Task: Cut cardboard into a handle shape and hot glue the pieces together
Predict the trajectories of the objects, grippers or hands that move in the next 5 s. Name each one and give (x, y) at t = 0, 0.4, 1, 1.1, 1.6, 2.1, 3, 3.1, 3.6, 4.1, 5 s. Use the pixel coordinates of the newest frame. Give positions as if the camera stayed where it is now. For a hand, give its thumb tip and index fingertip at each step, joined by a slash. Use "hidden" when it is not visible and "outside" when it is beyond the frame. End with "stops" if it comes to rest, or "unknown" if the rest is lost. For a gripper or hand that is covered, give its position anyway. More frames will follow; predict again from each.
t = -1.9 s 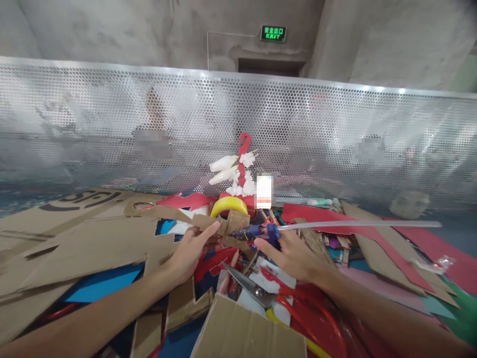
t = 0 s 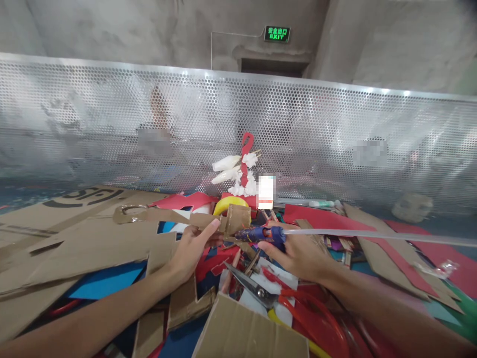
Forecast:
blue hot glue gun: (265, 235) (264, 236) (271, 225) (271, 224) (271, 224) (278, 212) (283, 210) (283, 210) (276, 215) (280, 212) (277, 216)
brown cardboard handle cutout: (192, 219) (191, 219) (183, 216) (183, 216) (184, 217) (190, 218) (191, 218) (191, 218) (195, 222) stops
left hand: (221, 222)/(221, 225) (219, 220)/(220, 224) (211, 213)/(212, 216) (211, 214)/(212, 216) (212, 214)/(213, 216) (218, 220)/(219, 226) (217, 220)/(219, 225) (217, 221)/(219, 225) (225, 226)/(223, 229) stops
right hand: (261, 242)/(264, 242) (260, 243)/(266, 245) (268, 232)/(271, 237) (267, 231)/(268, 233) (267, 231)/(274, 238) (273, 220)/(282, 233) (275, 218)/(282, 230) (276, 218)/(282, 231) (271, 223)/(281, 235) (274, 221)/(280, 232) (270, 223)/(275, 232)

